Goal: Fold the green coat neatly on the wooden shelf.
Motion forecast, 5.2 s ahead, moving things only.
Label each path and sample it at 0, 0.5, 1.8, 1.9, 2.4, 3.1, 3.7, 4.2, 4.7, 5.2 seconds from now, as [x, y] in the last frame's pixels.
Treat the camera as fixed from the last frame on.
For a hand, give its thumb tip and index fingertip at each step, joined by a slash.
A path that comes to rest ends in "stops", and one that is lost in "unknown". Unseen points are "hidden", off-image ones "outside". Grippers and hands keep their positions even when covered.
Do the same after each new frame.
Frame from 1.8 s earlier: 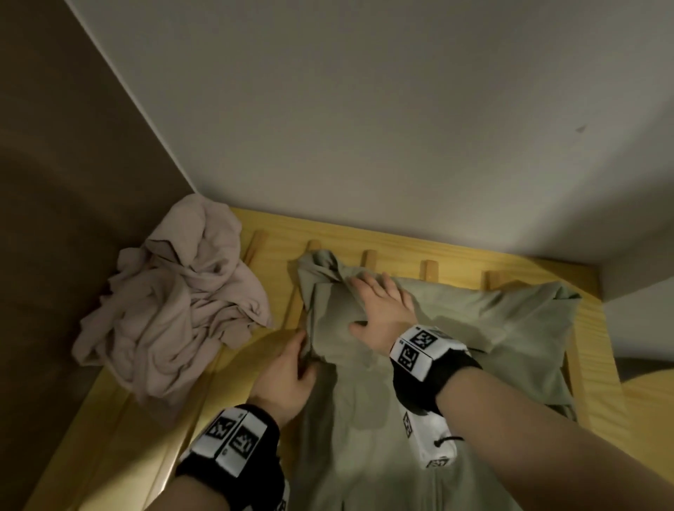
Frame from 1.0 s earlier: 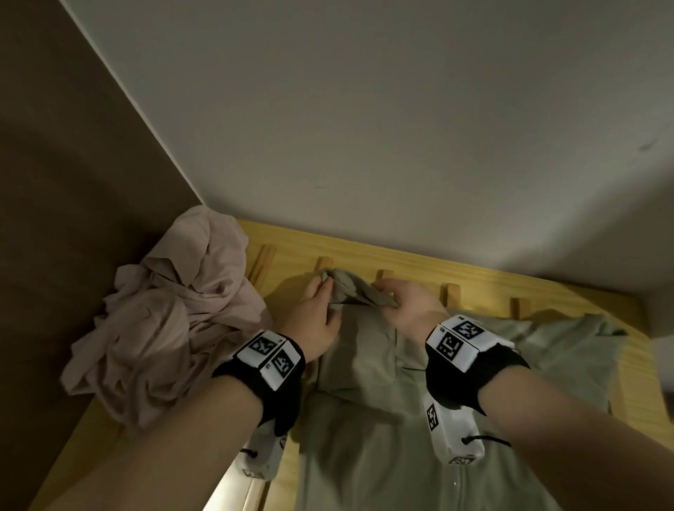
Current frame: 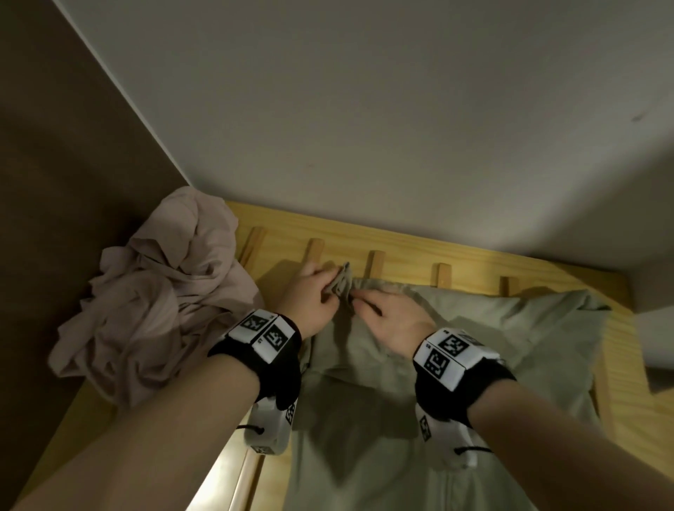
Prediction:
green coat: [442, 421] [437, 425] [469, 477] [478, 479] [494, 472] [491, 464] [485, 433] [478, 453] [482, 468] [487, 479]
left hand: [336, 290]/[338, 262] [343, 347]/[331, 291] [374, 455]/[362, 421] [393, 466]/[383, 457] [441, 480]/[430, 490] [443, 496]/[430, 442] outside/[396, 464] outside/[404, 482] outside outside
right hand: [352, 299]/[346, 289] [332, 288]/[343, 289] [367, 291]/[352, 279] [389, 293]/[372, 280] [459, 311]/[432, 303] [412, 371]/[434, 308] [425, 322]/[430, 269] [403, 433]/[403, 364] [407, 432]/[401, 366] [421, 444]/[420, 377]

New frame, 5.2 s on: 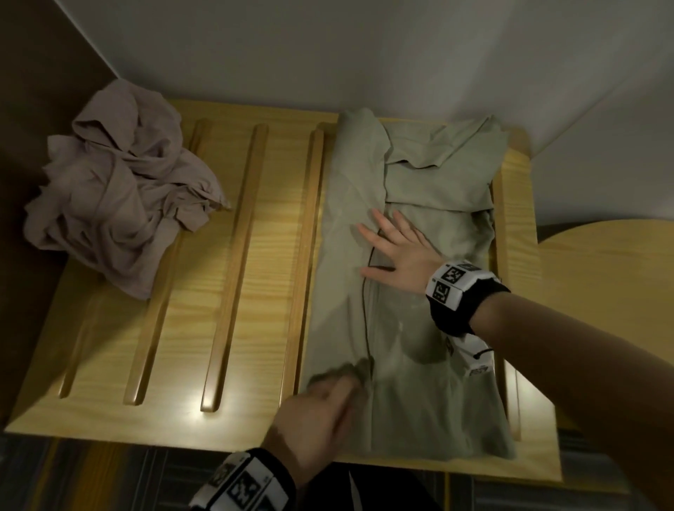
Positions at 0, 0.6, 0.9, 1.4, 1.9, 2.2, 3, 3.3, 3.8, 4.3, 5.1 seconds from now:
green coat: [405, 274] [410, 273] [410, 273] [402, 256] [406, 243] [404, 237] [402, 232] [403, 233] [403, 238] stops
left hand: [361, 403]/[365, 381] [373, 304]/[384, 266] [382, 288]/[401, 267] [368, 205]/[388, 168] [382, 185]/[393, 133] [383, 184]/[386, 118] [379, 185]/[375, 119] [378, 186]/[375, 123] [378, 166]/[424, 142] [389, 174]/[427, 166] [384, 169]/[433, 127]
right hand: [360, 268]/[357, 222] [476, 258]/[493, 227] [491, 237]/[499, 216] [493, 183]/[499, 178] [493, 150]/[506, 115] [495, 134]/[499, 122] [494, 138]/[487, 130] [504, 138]/[482, 143] [492, 141]/[497, 143] [471, 140]/[465, 143] [469, 138]/[486, 137]

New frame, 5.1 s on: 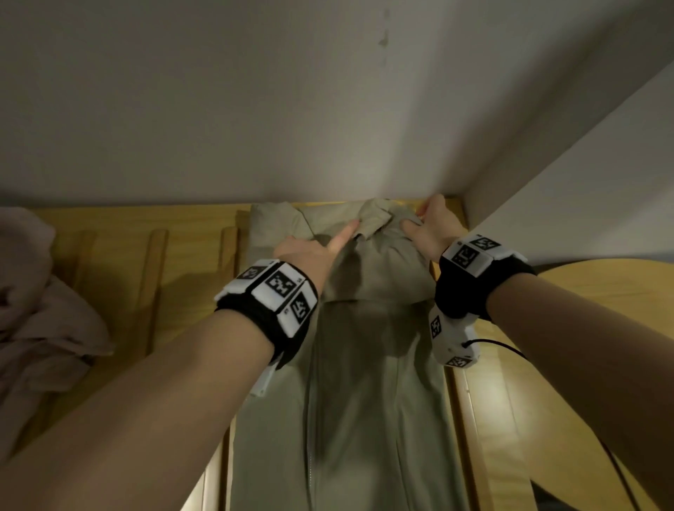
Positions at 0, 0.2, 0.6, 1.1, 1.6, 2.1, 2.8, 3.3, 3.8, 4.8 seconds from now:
green coat: [342, 358] [343, 356] [339, 352] [333, 355] [327, 359] [326, 363] [326, 386] [317, 395] [313, 387] [308, 388]
left hand: [309, 268]/[357, 216] [343, 266]/[354, 246] [344, 269]/[349, 250] [325, 276]/[329, 241] [297, 279]/[313, 229] [302, 270]/[328, 232] [299, 285]/[324, 242] [342, 326]/[361, 299] [322, 345]/[323, 320] outside
right hand: [401, 218]/[419, 213] [394, 217]/[409, 203] [384, 204]/[389, 186] [345, 229]/[335, 203] [316, 246]/[317, 215] [345, 308]/[361, 275] [385, 376]/[397, 357] [348, 378]/[362, 382] outside/[366, 467] outside

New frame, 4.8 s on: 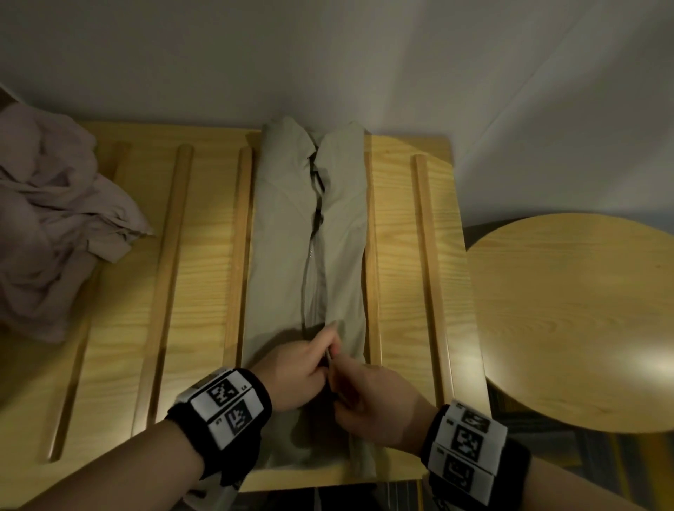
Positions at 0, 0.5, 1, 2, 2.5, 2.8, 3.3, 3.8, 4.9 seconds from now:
green coat: [309, 284] [306, 279] [308, 279] [307, 279] [311, 282] [313, 285] [313, 285] [310, 285] [310, 270]
left hand: [330, 367]/[343, 358] [320, 376]/[368, 325] [315, 364]/[359, 340] [334, 282]/[317, 277] [326, 277]/[317, 284] [332, 256]/[319, 263] [313, 254]/[308, 257] [305, 257]/[299, 265] [304, 215]/[297, 229]
right hand: [328, 403]/[317, 355] [330, 406]/[330, 394] [342, 411]/[326, 395] [348, 280]/[358, 281] [355, 280]/[370, 293] [357, 275]/[371, 276] [357, 277]/[361, 267] [333, 209]/[324, 185] [335, 155]/[353, 154]

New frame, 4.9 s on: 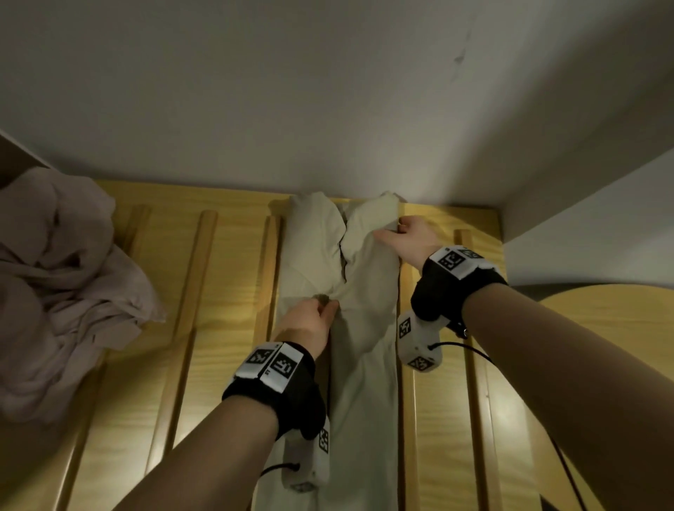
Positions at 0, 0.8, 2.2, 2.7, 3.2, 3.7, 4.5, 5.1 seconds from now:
green coat: [337, 358] [334, 361] [335, 346] [331, 340] [329, 421] stops
left hand: [333, 296]/[324, 305] [343, 348]/[354, 330] [324, 234]/[309, 219] [328, 245]/[292, 189] [283, 405]/[292, 363] [289, 433]/[300, 379] [308, 408]/[306, 372] [303, 457]/[294, 400]
right hand: [372, 229]/[390, 222] [358, 254]/[370, 226] [367, 234]/[382, 213] [360, 254]/[388, 200] [368, 402]/[364, 351] [376, 402]/[381, 384] [370, 420]/[378, 415] [358, 411]/[394, 425]

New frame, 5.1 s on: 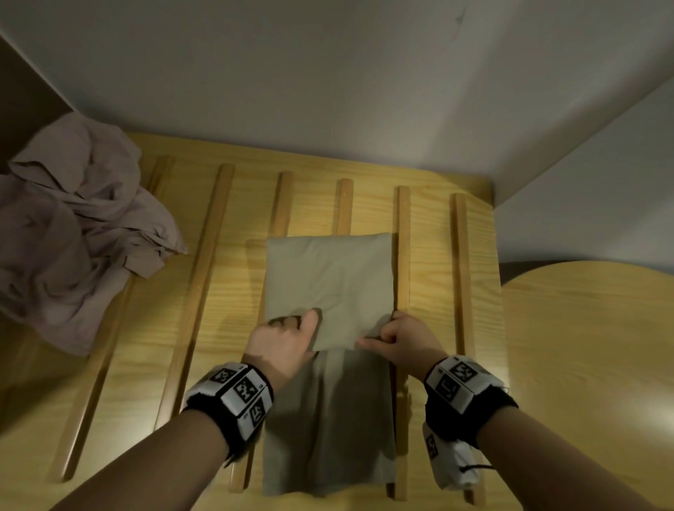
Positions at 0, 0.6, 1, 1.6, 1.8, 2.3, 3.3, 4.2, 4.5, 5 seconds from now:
green coat: [330, 353] [331, 351] [329, 351] [329, 349] [332, 336] [342, 285] [335, 359] [336, 352] [336, 348] [338, 346]
left hand: [306, 381]/[300, 333] [273, 285]/[260, 289] [293, 315]/[264, 288] [294, 275]/[274, 243] [301, 273]/[277, 234] [318, 243]/[297, 197] [294, 332]/[273, 316] [290, 275]/[286, 278] [289, 282]/[280, 292] [297, 281]/[280, 256]
right hand: [357, 343]/[388, 354] [378, 268]/[391, 266] [358, 276]/[385, 260] [352, 282]/[365, 243] [361, 275]/[373, 235] [391, 241]/[397, 216] [390, 354]/[404, 347] [388, 290]/[385, 299] [385, 296]/[398, 305] [381, 294]/[398, 288]

